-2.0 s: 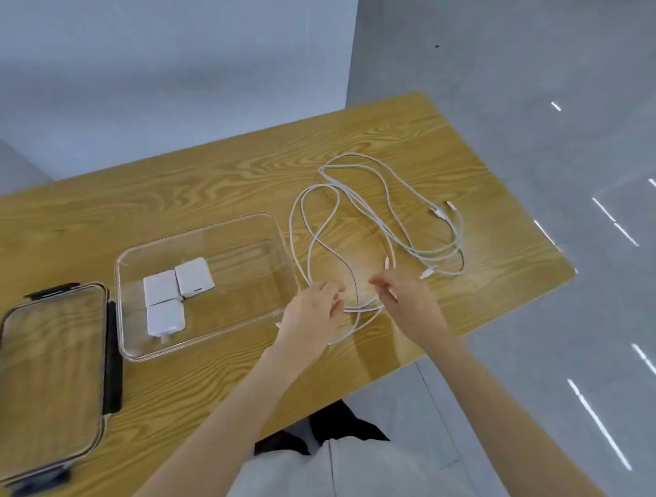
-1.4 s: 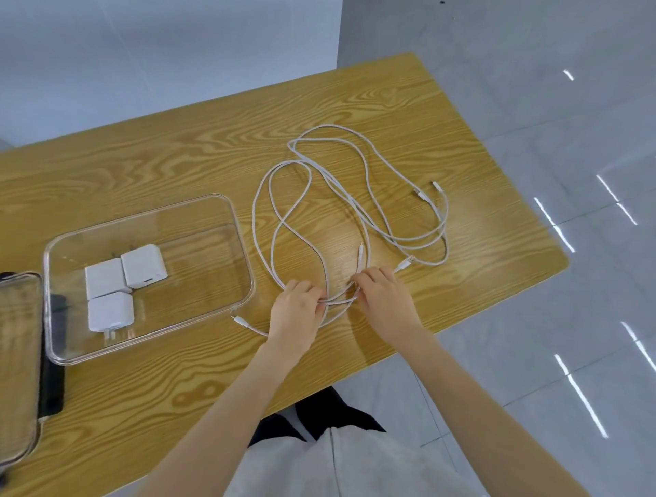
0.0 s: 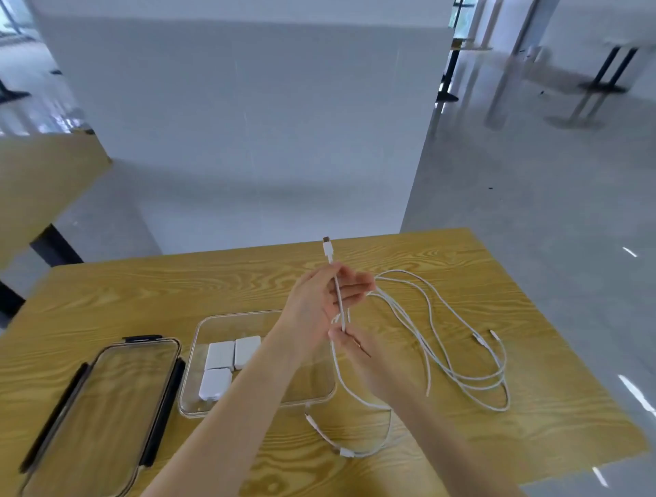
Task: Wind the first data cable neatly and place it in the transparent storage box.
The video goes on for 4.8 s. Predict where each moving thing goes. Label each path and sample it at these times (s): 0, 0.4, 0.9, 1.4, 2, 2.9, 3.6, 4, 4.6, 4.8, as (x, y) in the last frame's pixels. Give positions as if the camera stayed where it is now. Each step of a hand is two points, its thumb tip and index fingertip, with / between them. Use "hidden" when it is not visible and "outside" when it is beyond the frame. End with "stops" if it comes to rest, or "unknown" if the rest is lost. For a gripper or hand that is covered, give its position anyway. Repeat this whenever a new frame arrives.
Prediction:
white data cable (first): (337, 371) (333, 382) (321, 276) (306, 319) (317, 329) (305, 295) (290, 297) (307, 287) (283, 296) (273, 292)
left hand: (342, 264)/(355, 278) (321, 259)/(353, 277) (305, 289)/(339, 305) (297, 260)/(328, 268) (324, 296)/(346, 313) (295, 243)/(322, 248) (266, 242)/(292, 240) (273, 236)/(310, 244) (282, 278)/(301, 288) (269, 268)/(294, 275)
right hand: (333, 329)/(322, 341) (330, 317)/(328, 326) (311, 279)/(340, 284) (311, 337)/(328, 359) (337, 294)/(336, 293) (302, 325)/(295, 326) (292, 310)/(287, 325) (312, 290)/(310, 302) (297, 234)/(299, 243) (284, 291)/(285, 297)

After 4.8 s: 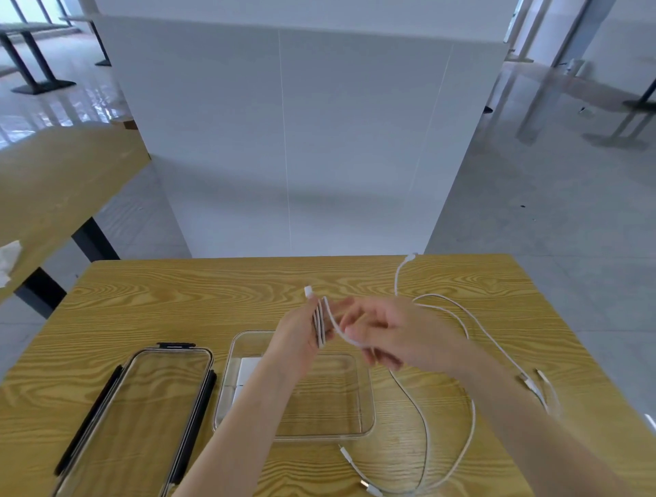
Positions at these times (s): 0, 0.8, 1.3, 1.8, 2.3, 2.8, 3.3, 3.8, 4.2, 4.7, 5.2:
white data cable (first): (322, 321) (349, 344) (337, 310) (320, 301) (328, 307) (333, 345) (315, 327) (290, 305) (305, 310) (303, 325) (321, 335)
left hand: (319, 295)/(344, 303) (365, 316)/(383, 349) (353, 300)/(372, 315) (312, 276)/(340, 278) (296, 274)/(310, 295) (312, 301)/(324, 323) (291, 305)/(303, 329) (265, 292)/(286, 301) (275, 294)/(297, 314) (283, 308)/(296, 328) (303, 311)/(320, 327)
right hand: (344, 330)/(343, 335) (357, 340)/(374, 335) (355, 296)/(344, 295) (325, 336)/(321, 362) (354, 314)/(381, 337) (335, 320)/(344, 339) (356, 347)/(343, 337) (318, 364)/(310, 432) (334, 333)/(321, 339) (341, 307)/(336, 345) (325, 323)/(325, 325)

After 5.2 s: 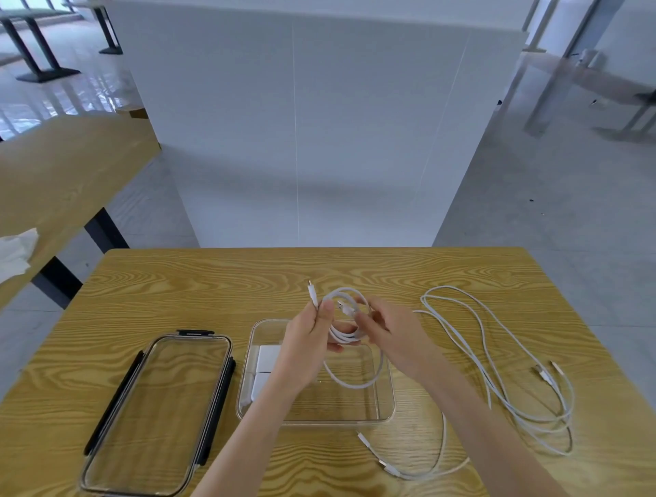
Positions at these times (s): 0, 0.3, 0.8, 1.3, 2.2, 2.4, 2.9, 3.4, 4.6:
white data cable (first): (346, 323) (358, 335) (358, 329) (335, 331) (347, 357) (346, 358) (348, 329) (351, 336) (358, 344)
left hand: (330, 299)/(345, 315) (342, 310)/(362, 324) (336, 308)/(345, 335) (321, 313)/(327, 336) (337, 331)/(349, 353) (335, 331)/(349, 355) (343, 319)/(357, 335) (342, 315)/(355, 336) (343, 343)/(362, 352)
right hand: (351, 312)/(349, 313) (346, 328)/(339, 323) (377, 308)/(383, 302) (418, 279)/(416, 270) (340, 333)/(330, 328) (332, 332)/(319, 330) (359, 316)/(360, 312) (350, 323)/(356, 324) (350, 329)/(342, 330)

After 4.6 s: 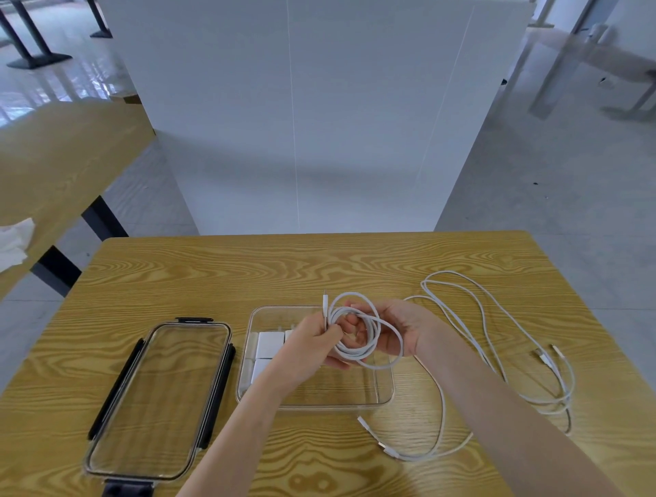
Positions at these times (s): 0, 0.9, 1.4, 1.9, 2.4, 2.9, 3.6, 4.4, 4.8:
white data cable (first): (356, 330) (363, 343) (350, 341) (359, 345) (352, 333) (351, 333) (343, 327) (349, 339) (348, 335)
left hand: (341, 329)/(360, 338) (359, 332)/(368, 353) (340, 328)/(349, 345) (337, 322)/(343, 341) (322, 338)/(328, 345) (314, 317)/(317, 331) (339, 325)/(327, 322) (341, 340)/(339, 342) (342, 341)/(338, 327)
right hand: (347, 314)/(340, 316) (361, 296)/(360, 321) (360, 339)/(352, 322) (364, 337)/(352, 333) (366, 319)/(361, 312) (364, 319)/(354, 306) (352, 318)/(343, 308) (370, 341)/(362, 334) (360, 350)/(364, 333)

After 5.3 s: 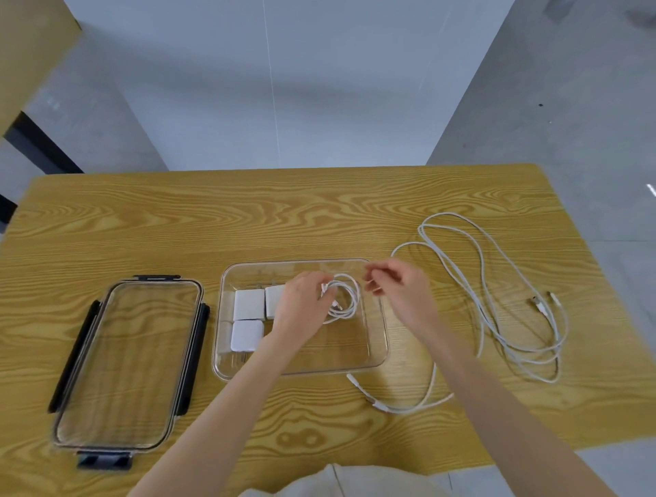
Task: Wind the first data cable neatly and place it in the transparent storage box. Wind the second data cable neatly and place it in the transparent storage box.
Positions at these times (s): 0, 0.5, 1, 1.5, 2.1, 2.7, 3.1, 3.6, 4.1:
white data cable (second): (420, 244) (420, 244) (420, 244) (419, 237) (406, 291) (399, 259) (375, 263) (348, 271) (369, 283)
left hand: (332, 282)/(331, 272) (421, 400)/(417, 389) (388, 395)/(393, 393) (408, 379)/(409, 382) (476, 299)/(517, 297) (396, 298)/(423, 311) (403, 259)/(440, 279) (361, 241)/(382, 246) (395, 273)/(410, 310)
right hand: (377, 272)/(363, 266) (435, 359)/(428, 353) (425, 398)/(415, 380) (428, 377)/(423, 373) (426, 284)/(409, 292) (396, 299)/(399, 288) (410, 242)/(408, 254) (366, 321)/(374, 339) (391, 279)/(406, 270)

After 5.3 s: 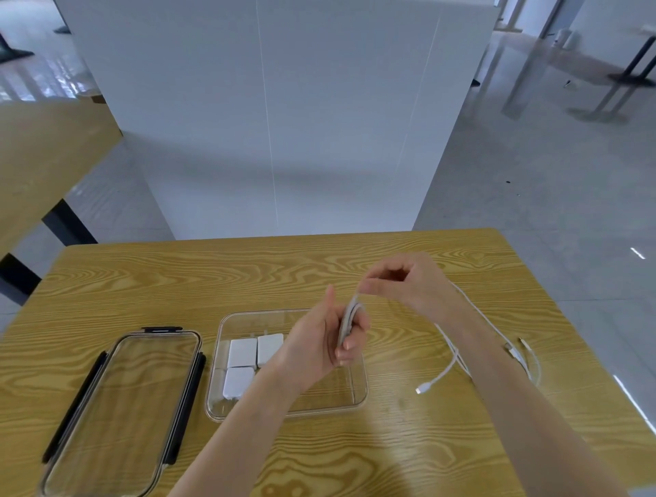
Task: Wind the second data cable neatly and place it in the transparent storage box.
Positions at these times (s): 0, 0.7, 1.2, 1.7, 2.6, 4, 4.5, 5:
white data cable (second): (350, 320) (313, 289) (341, 331) (348, 328) (336, 320) (328, 320) (313, 308) (335, 319)
left hand: (340, 287)/(366, 328) (321, 285)/(336, 292) (351, 303)/(336, 334) (332, 310)/(348, 321) (319, 310)/(322, 334) (312, 319)/(308, 336) (296, 300)/(299, 325) (314, 320)/(317, 343)
right hand: (354, 285)/(361, 288) (326, 353)/(332, 366) (348, 298)/(346, 310) (352, 310)/(351, 328) (352, 322)/(338, 335) (340, 351)/(338, 331) (346, 353)/(349, 362) (334, 341)/(332, 333)

